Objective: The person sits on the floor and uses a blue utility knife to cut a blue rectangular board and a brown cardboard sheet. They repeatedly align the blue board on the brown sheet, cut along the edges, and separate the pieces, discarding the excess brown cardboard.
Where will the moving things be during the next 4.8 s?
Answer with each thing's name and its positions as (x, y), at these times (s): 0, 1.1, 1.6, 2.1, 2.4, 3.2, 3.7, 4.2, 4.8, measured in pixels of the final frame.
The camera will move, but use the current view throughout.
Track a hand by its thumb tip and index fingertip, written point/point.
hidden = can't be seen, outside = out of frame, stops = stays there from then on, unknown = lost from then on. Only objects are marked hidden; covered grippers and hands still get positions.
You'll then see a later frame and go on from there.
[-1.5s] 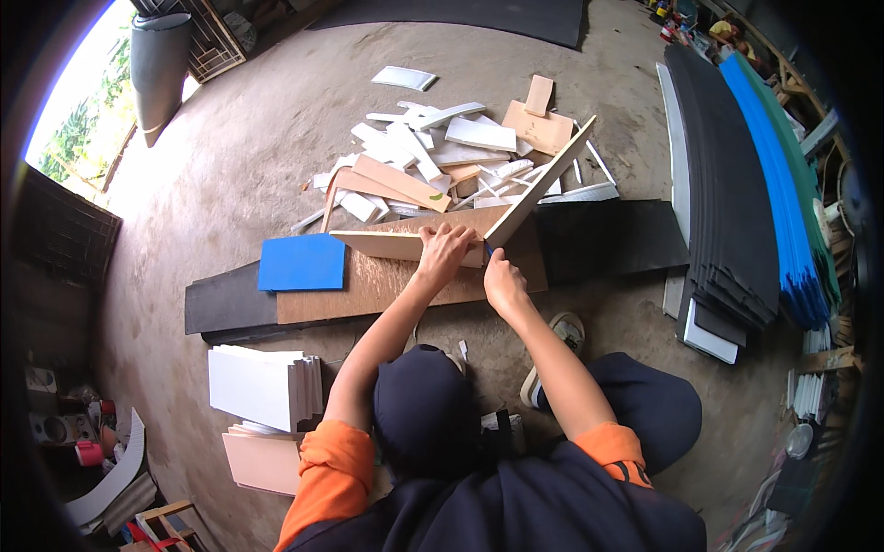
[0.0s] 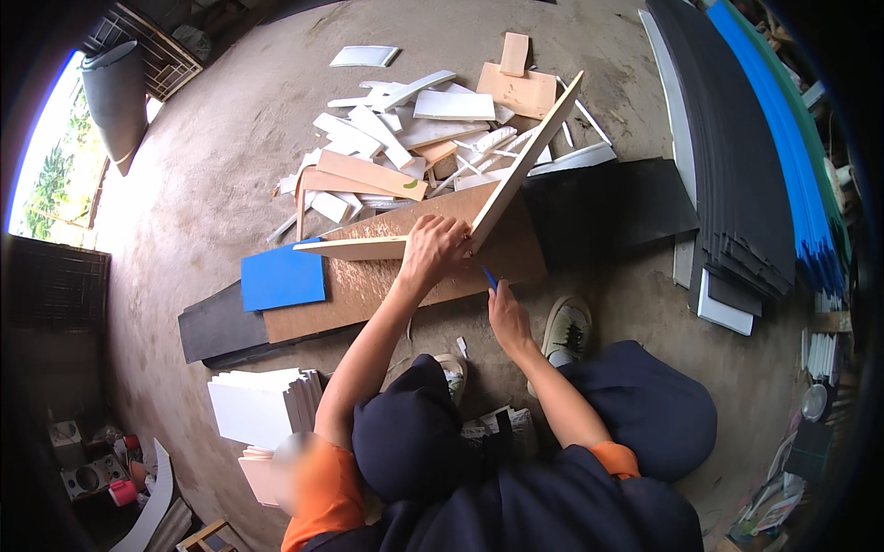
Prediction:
blue utility knife: (490, 279) (481, 257) (513, 275) (566, 242) (618, 411) (562, 163) (455, 218) (386, 238) (369, 283)
brown cardboard sheet: (380, 248) (383, 245) (381, 246) (395, 259) (406, 273) (396, 122) (371, 206) (397, 267) (389, 268)
brown cardboard offcut: (529, 160) (535, 159) (520, 154) (512, 149) stops
left hand: (470, 244)/(462, 233) (470, 239)/(465, 230) (460, 235)/(455, 223) (350, 222)/(335, 202) (342, 207)/(323, 177) (318, 191)/(318, 191) (333, 240)/(322, 242) (344, 267)/(340, 263) (323, 313)/(316, 312)
right hand: (490, 293)/(499, 286) (483, 277)/(491, 270) (513, 282)/(522, 281) (521, 189)/(538, 183) (531, 159)/(552, 119) (534, 111)/(537, 111) (461, 214)/(470, 205) (426, 248)/(425, 234) (368, 244)/(359, 220)

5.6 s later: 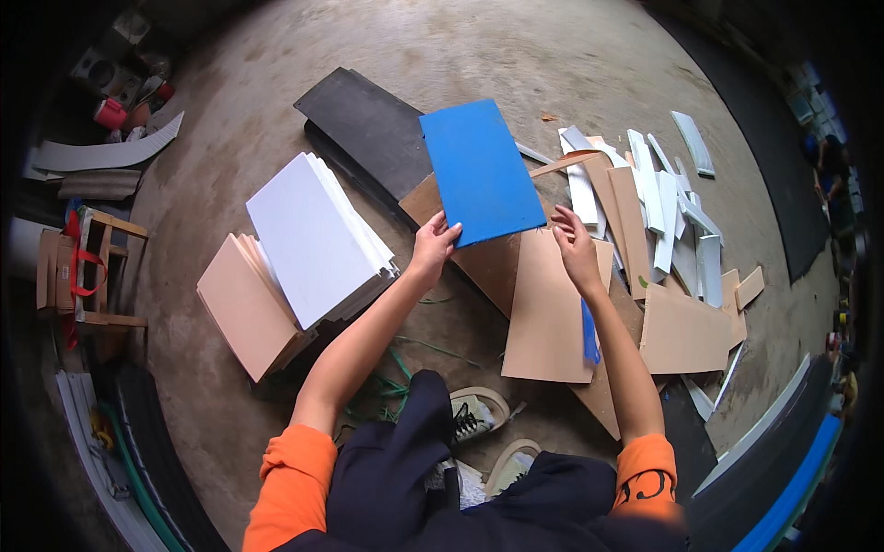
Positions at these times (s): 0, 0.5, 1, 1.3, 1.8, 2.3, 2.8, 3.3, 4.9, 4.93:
blue utility knife: (588, 331) (588, 331) (611, 291) (623, 324) stops
blue rectangular board: (481, 172) (508, 245) (545, 254) (564, 282) (557, 281) stops
brown cardboard sheet: (551, 306) (565, 308) (610, 283) stops
left hand: (464, 225)/(459, 211) (466, 296)/(462, 274) (495, 300)/(494, 277) (515, 322)/(511, 298) (516, 299)/(515, 272) (512, 301)/(521, 278) (511, 307)/(522, 283) (518, 298)/(518, 267) (535, 256)/(524, 244) (535, 257)/(524, 245)
right hand: (558, 234)/(562, 213) (533, 387)/(548, 340) (580, 329)/(585, 305) (604, 351)/(610, 332) (576, 310)/(597, 288) (570, 316)/(595, 286) stops

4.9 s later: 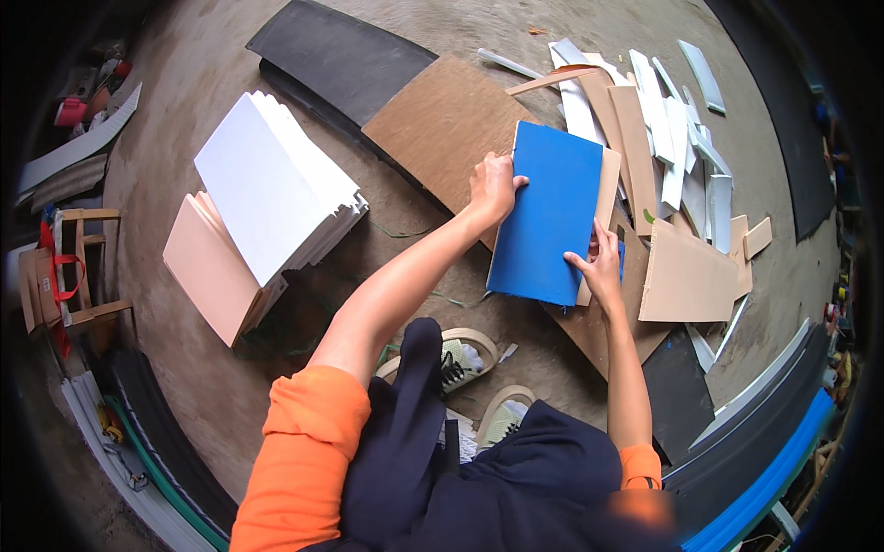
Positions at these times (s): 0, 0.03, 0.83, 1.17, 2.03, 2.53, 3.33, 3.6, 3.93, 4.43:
blue utility knife: (620, 257) (620, 257) (620, 257) (620, 257) (620, 257) (620, 257) (618, 264) (616, 261) (624, 254) (616, 200)
left hand: (523, 181)/(510, 168) (523, 183)/(509, 169) (529, 190)/(551, 148) (516, 299)/(537, 239) (491, 290)/(497, 233) (504, 250)/(493, 212) (527, 223)/(544, 178) (549, 242)/(567, 171) (547, 252)/(560, 169) (548, 256)/(569, 178)
right hand: (566, 256)/(595, 219) (566, 255)/(595, 219) (556, 254)/(588, 218) (558, 248)/(589, 214) (560, 250)/(590, 213) (561, 250)/(592, 214) (607, 287)/(632, 269) (606, 275)/(625, 266) (618, 250)/(611, 265) (606, 192)/(608, 194)

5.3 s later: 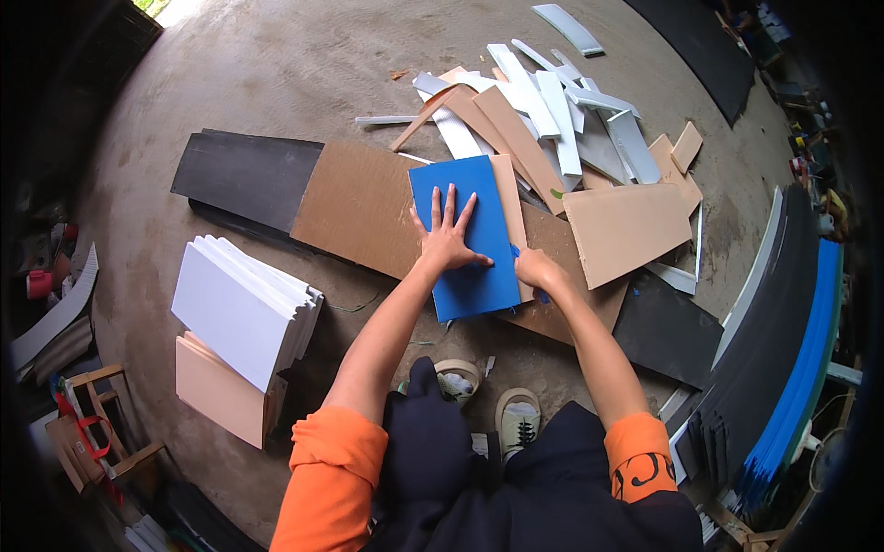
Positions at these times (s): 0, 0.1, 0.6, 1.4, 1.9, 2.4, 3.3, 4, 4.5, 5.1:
blue utility knife: (524, 266) (529, 295) (540, 283) (528, 288) (521, 291) (533, 316) (529, 243) (496, 170) (506, 210) (525, 317)
brown cardboard sheet: (512, 221) (512, 221) (512, 221) (512, 221) (512, 221) (512, 221) (536, 211) (535, 227) stops
right hand: (519, 262)/(527, 273) (529, 296)/(533, 294) (541, 289)/(548, 292) (507, 205)/(508, 214) (525, 302)/(523, 305) (532, 314)/(533, 323) (512, 251)/(521, 255) (498, 177)/(505, 173) (510, 214)/(507, 216) (525, 326)/(532, 324)

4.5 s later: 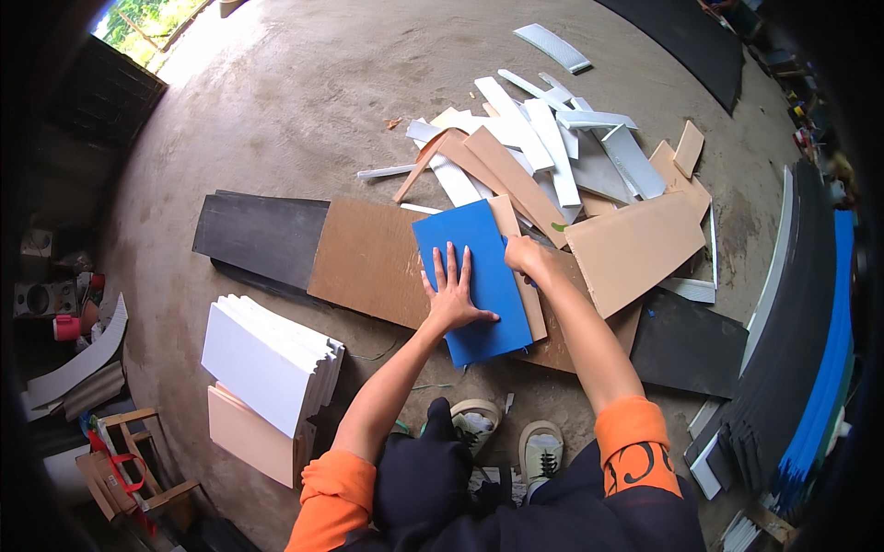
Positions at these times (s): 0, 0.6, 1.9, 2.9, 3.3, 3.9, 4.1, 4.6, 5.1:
blue utility knife: (510, 250) (539, 352) (538, 333) (549, 294) (553, 288) (671, 296) (679, 313) (649, 328) (649, 307)
blue rectangular board: (474, 282) hidden (473, 280) (479, 279) (470, 276) (418, 319) stops
brown cardboard sheet: (526, 284) (526, 284) (526, 284) (526, 284) (513, 258) (573, 341) (565, 414) (545, 418) (569, 432)
right hand: (514, 252)/(513, 254) (540, 361)/(548, 357) (536, 330)/(538, 326) (536, 288)/(547, 292) (529, 291)/(543, 286) (639, 295)/(660, 290) (649, 307)/(668, 305) (651, 323)/(644, 305) (642, 319)/(644, 318)

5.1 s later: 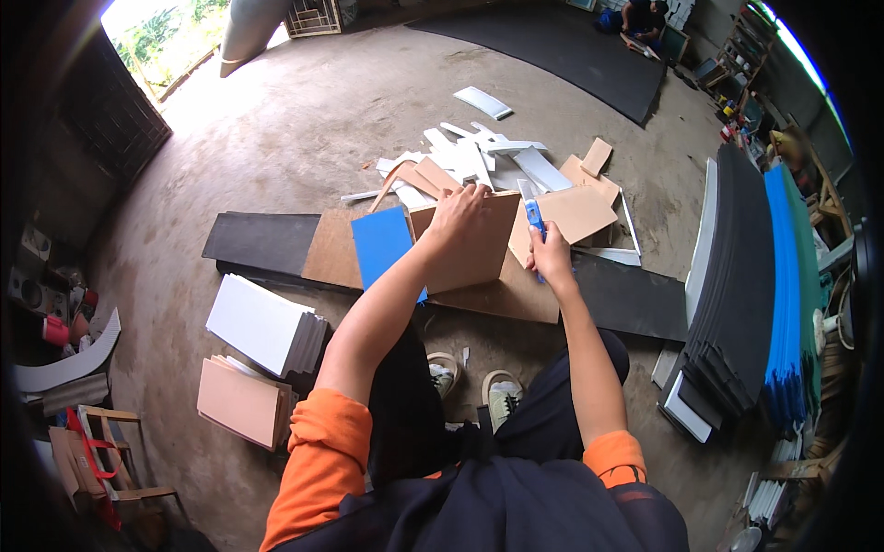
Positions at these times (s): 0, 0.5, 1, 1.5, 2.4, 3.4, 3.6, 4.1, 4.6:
blue utility knife: (535, 221) (512, 219) (511, 219) (510, 217) (513, 241) (511, 253) (514, 247) (513, 244) (510, 236)
left hand: (485, 210)/(482, 196) (487, 210)/(488, 200) (487, 209)/(490, 199) (489, 217)/(490, 207) (490, 226)/(491, 215) (492, 229)/(490, 219) (492, 231)/(492, 218) (497, 226)/(495, 217) (504, 215)/(501, 212)
right hand: (530, 228)/(536, 233) (515, 223)/(517, 241) (510, 225)/(513, 243) (508, 220)/(516, 240) (510, 233)/(516, 257) (509, 247)/(513, 269) (511, 243)/(516, 263) (511, 242)/(517, 260) (510, 243)/(519, 239)

